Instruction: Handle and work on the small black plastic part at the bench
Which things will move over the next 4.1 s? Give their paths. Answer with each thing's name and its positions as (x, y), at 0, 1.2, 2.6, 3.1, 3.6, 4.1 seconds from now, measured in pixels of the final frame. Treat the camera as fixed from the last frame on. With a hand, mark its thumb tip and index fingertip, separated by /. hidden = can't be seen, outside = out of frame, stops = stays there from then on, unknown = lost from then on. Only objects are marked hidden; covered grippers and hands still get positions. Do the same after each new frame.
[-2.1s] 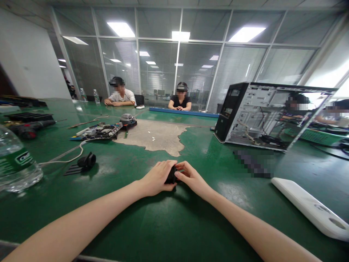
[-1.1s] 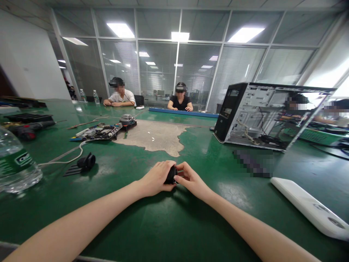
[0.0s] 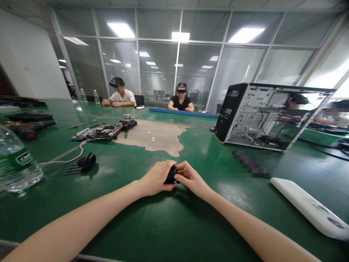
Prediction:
left hand: (175, 185)/(178, 166) (175, 184)/(178, 165) (174, 184)/(177, 166) (175, 185)/(178, 166) (172, 186)/(178, 164) (173, 177)/(179, 166)

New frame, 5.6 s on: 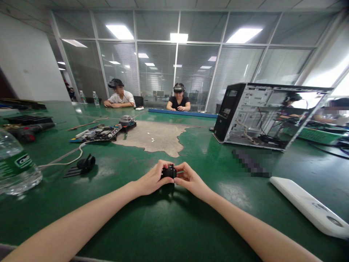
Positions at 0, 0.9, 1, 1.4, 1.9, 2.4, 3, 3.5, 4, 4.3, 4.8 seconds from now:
left hand: (172, 179)/(170, 168) (170, 185)/(173, 168) (170, 184)/(174, 162) (170, 184)/(177, 165) (172, 183)/(178, 167) (172, 185)/(177, 165) (175, 187)/(176, 164) stops

